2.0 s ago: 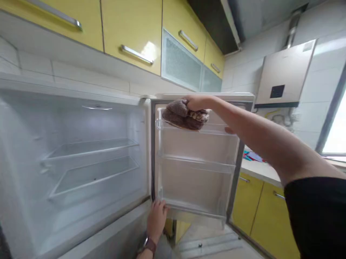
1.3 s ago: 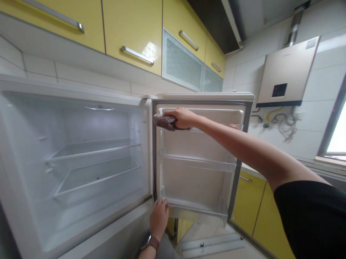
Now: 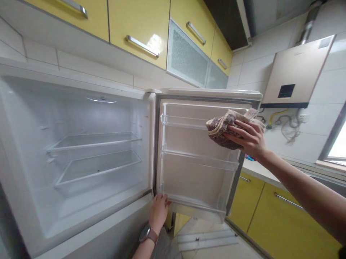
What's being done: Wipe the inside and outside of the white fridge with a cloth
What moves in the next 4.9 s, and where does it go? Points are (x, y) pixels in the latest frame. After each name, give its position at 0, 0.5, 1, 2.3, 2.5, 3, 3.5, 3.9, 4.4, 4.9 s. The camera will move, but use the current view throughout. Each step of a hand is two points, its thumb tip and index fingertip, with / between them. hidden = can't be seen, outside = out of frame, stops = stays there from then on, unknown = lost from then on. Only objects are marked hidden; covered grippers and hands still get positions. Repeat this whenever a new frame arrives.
brown patterned cloth: (231, 129) (236, 135) (236, 140) (195, 154) (182, 152) (176, 151) (204, 156) (186, 161) (209, 163) (182, 160)
right hand: (232, 138)/(224, 136) (239, 147)/(229, 146) (238, 153)/(228, 152) (198, 156)/(187, 153) (185, 154)/(175, 152) (179, 151)/(169, 149) (206, 154)/(195, 152) (196, 165)/(186, 163) (222, 165)/(206, 162) (193, 164)/(182, 160)

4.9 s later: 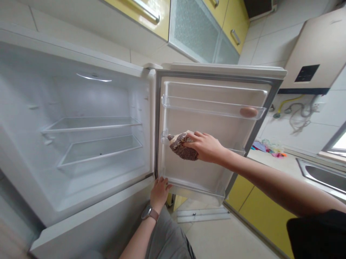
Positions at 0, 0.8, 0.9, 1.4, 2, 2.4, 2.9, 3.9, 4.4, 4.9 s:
brown patterned cloth: (184, 146) (205, 141) (200, 139) (193, 141) (198, 140) (185, 133) (212, 140) (208, 141) (206, 136) (181, 134)
right hand: (196, 151)/(184, 146) (206, 139)/(198, 135) (200, 140)/(192, 137) (193, 141)/(188, 139) (198, 138)/(189, 134) (197, 137)/(185, 131) (215, 138)/(208, 140) (217, 138)/(208, 136) (212, 133)/(202, 131) (182, 129)/(180, 131)

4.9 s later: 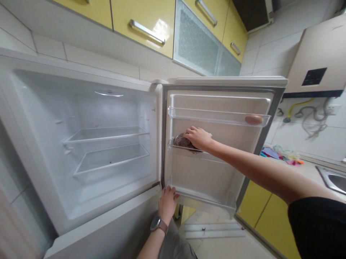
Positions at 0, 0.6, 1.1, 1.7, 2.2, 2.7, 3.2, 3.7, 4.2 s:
brown patterned cloth: (187, 142) (235, 141) (230, 192) (196, 201) (184, 196) (179, 192) (141, 192) (119, 188) (123, 185)
left hand: (175, 194)/(176, 192) (176, 194)/(176, 193) (177, 194)/(176, 194) (176, 195)/(176, 195) (174, 199)/(177, 190) (107, 219)/(110, 212) (94, 218)/(97, 206) (92, 220)/(97, 206) (92, 222)/(97, 206)
right hand: (188, 138)/(186, 139) (245, 144)/(238, 132) (245, 193)/(227, 185) (203, 203)/(197, 198) (192, 200)/(184, 192) (187, 193)/(179, 186) (151, 196)/(142, 185) (117, 200)/(116, 186) (109, 195)/(115, 188)

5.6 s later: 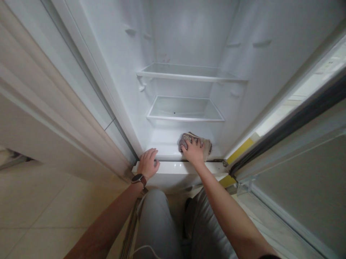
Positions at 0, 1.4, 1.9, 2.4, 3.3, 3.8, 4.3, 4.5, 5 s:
brown patterned cloth: (195, 145) (201, 134) (198, 121) (197, 125) (192, 144) (188, 134) (185, 125) (184, 120) (181, 133)
left hand: (157, 160)/(159, 151) (159, 164)/(167, 151) stops
right hand: (183, 146)/(186, 140) (190, 134)/(193, 128) (190, 123)/(192, 117) (188, 126)/(192, 121) (180, 149)/(181, 140) (178, 137)/(179, 130) unknown

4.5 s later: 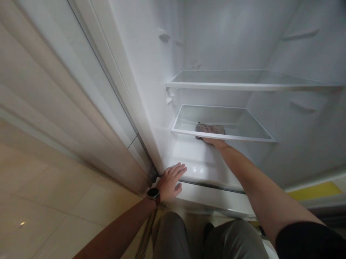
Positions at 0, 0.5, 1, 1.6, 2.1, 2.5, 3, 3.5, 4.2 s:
brown patterned cloth: (210, 132) (206, 147) (204, 157) (198, 147) (192, 132) (193, 129) (190, 145) (186, 155) (188, 156)
left hand: (178, 185)/(188, 170) (178, 182)/(187, 168) (178, 181)/(185, 170) (179, 183)/(187, 171) (179, 184)/(188, 172) (178, 183)/(188, 172) (176, 180)/(185, 171) (175, 177)/(182, 171) (184, 168)/(186, 168)
right hand: (198, 136)/(201, 128) (193, 150)/(196, 142) (188, 161)/(192, 151) (183, 150)/(187, 141) (180, 133)/(184, 128) (181, 132)/(184, 127) (176, 149)/(180, 140) (200, 158)/(200, 153) (221, 165)/(217, 160)

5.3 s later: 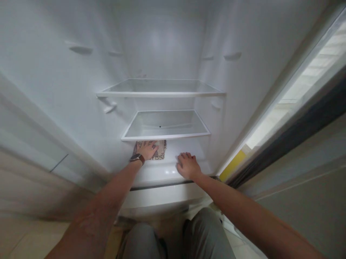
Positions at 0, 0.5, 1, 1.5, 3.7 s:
brown patterned cloth: (150, 150) (151, 135) (150, 144) (149, 155) hidden
left hand: (158, 146)/(156, 141) (158, 135)/(156, 129) unknown

